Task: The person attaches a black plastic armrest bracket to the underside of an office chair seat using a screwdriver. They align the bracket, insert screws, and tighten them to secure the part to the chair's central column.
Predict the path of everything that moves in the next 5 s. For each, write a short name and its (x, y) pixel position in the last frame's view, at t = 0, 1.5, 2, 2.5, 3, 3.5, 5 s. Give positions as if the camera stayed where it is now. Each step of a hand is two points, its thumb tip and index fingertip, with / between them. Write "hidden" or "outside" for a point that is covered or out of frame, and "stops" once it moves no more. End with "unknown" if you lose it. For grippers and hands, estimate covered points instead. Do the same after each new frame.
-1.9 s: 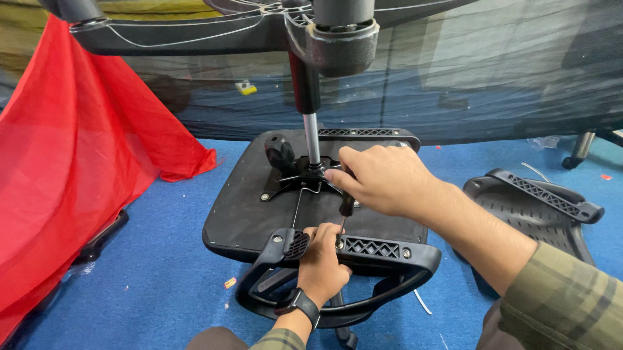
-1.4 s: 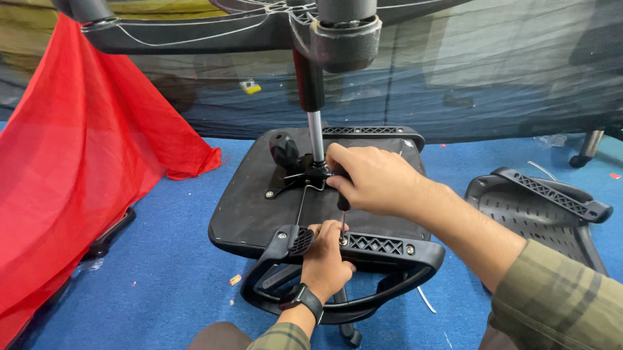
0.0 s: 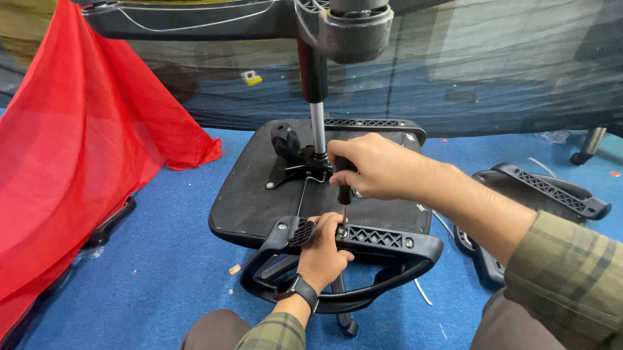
black-handled screwdriver: (345, 192) (350, 199) (353, 196) (350, 196) (356, 193) (355, 190) (385, 194)
right hand: (332, 183)/(336, 167) (338, 185)/(361, 165) (352, 183)/(353, 165) (339, 181)/(342, 153) (356, 184)/(351, 163) (358, 179)/(352, 158) (390, 172)/(402, 171)

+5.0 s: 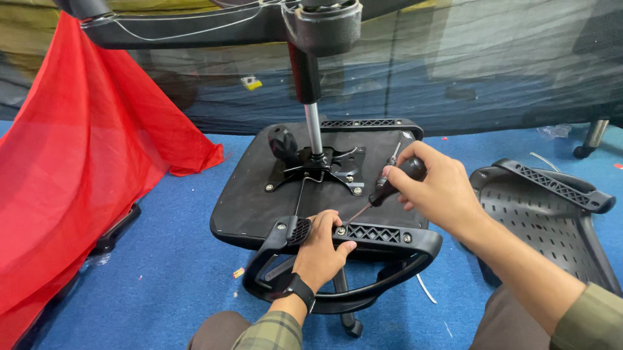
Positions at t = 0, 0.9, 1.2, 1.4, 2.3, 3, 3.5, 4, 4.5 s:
black-handled screwdriver: (381, 193) (379, 269) (382, 273) (391, 268) (399, 211) (373, 223) (374, 222) (370, 218) (366, 220)
silver screw: (341, 230) (341, 230) (341, 228) (341, 227) (344, 226) (334, 220) (330, 217) (327, 218) (325, 215)
black office chair with armrests: (319, 184) (319, 184) (319, 184) (319, 184) (319, 184) (323, 171) (316, 174) (320, 174) (334, 168)
left hand: (353, 247)/(338, 226) (352, 245)/(339, 225) (351, 247)/(340, 223) (350, 244)/(339, 222) (343, 229)/(338, 223) (334, 221)/(330, 216) (332, 219)/(327, 216) (322, 212)/(319, 213) (317, 208)/(318, 212)
right hand: (386, 171)/(397, 170) (388, 280)/(402, 300) (389, 286)/(394, 296) (405, 278)/(406, 288) (410, 224)/(412, 238) (377, 257)/(384, 223) (375, 257)/(384, 225) (370, 239)/(383, 243) (366, 245)/(375, 243)

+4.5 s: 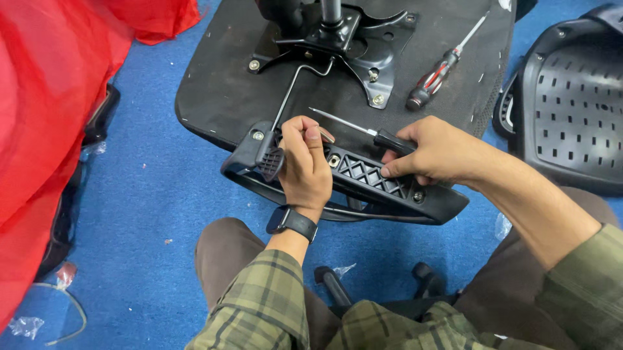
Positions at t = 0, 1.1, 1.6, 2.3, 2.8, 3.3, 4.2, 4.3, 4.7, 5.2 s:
black-handled screwdriver: (383, 138) (394, 129) (408, 121) (390, 139) (372, 158) (369, 159) (336, 162) (345, 155) (414, 91) (404, 109)
silver screw: (325, 135) (333, 148) (336, 159) (318, 152) (304, 146) (303, 149) (282, 120) (281, 115) (354, 172) (319, 184)
black office chair with armrests: (337, 64) (321, 70) (316, 68) (320, 69) (324, 73) (320, 73) (344, 75) (340, 76) (335, 75) (335, 87)
left hand: (313, 126)/(315, 131) (325, 134)/(322, 134) (332, 147)/(332, 141) (320, 149)/(319, 139) (293, 140)/(290, 139) (294, 143)/(292, 138) (271, 106)/(269, 109) (267, 99)/(262, 105) (353, 152)/(345, 155) (319, 168)/(314, 167)
right hand: (380, 173)/(392, 169) (396, 164)/(412, 159) (405, 149)/(424, 138) (396, 164)/(421, 156) (367, 188)/(391, 180) (364, 191)/(390, 184) (338, 185)/(354, 186) (344, 179)/(361, 176) (417, 120)/(431, 110) (418, 132)/(417, 108)

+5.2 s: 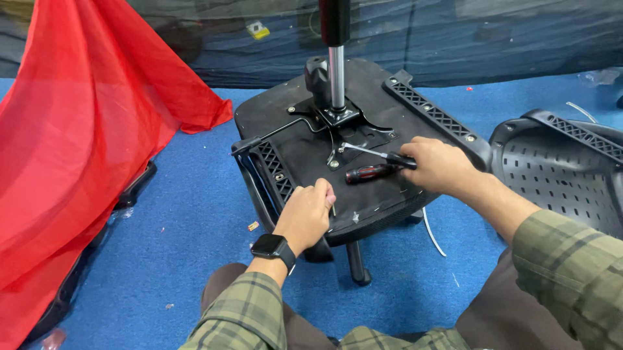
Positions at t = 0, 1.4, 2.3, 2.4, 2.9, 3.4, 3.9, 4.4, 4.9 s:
black-handled screwdriver: (393, 158) (424, 139) (363, 152) (357, 151) (363, 153) (356, 145) (340, 148) (333, 149) (319, 152)
silver screw: (333, 209) (333, 155) hidden hidden hidden hidden hidden hidden hidden
black office chair with armrests: (345, 140) (349, 151) (346, 151) (347, 150) (342, 151) (340, 158) (339, 171) stops
left hand: (333, 197)/(329, 196) (330, 157)/(324, 159) (313, 157)/(309, 159) (317, 162)/(311, 163) (316, 169)/(311, 160) (311, 181)/(314, 174) (322, 189)/(322, 186) stops
right hand: (404, 174)/(403, 159) (424, 158)/(437, 151) (371, 165)/(376, 150) (365, 161)/(374, 143) (366, 150)/(383, 127) (355, 128)/(371, 105) (338, 130)/(351, 109) (338, 142)/(332, 113) (303, 149)/(309, 133)

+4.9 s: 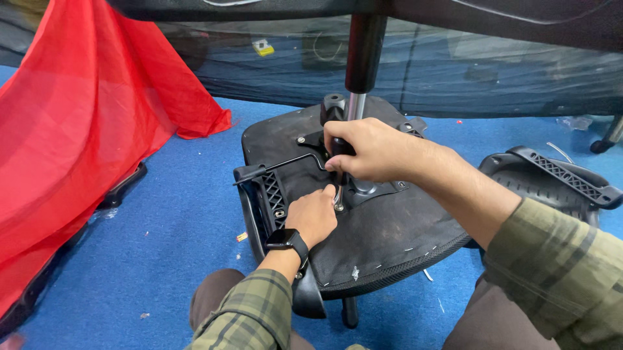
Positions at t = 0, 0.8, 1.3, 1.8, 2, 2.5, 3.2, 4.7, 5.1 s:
left hand: (329, 202)/(329, 200) (331, 204)/(329, 201) (330, 204)/(328, 203) (330, 206)/(327, 205) (330, 206)/(328, 205) (331, 205)/(329, 204) (331, 209)/(336, 205) (333, 215)/(336, 207) (333, 217)/(337, 210)
right hand: (327, 167)/(333, 152) (345, 148)/(356, 138) (338, 150)/(350, 140) (343, 157)/(352, 143) (347, 163)/(354, 148) (344, 178)/(336, 164) (327, 167)/(333, 135) (350, 173)/(345, 163) (334, 162)/(357, 154)

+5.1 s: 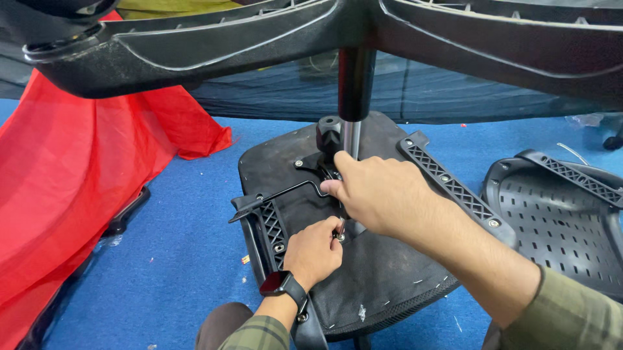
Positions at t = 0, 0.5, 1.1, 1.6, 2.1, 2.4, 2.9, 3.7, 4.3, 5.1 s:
right hand: (331, 190)/(355, 179) (329, 183)/(358, 178) (342, 185)/(364, 180) (331, 186)/(357, 177) (332, 189)/(357, 171) (335, 210)/(323, 199) (321, 204)/(315, 193) (325, 181)/(358, 156) (333, 178)/(362, 171) (340, 182)/(349, 173)

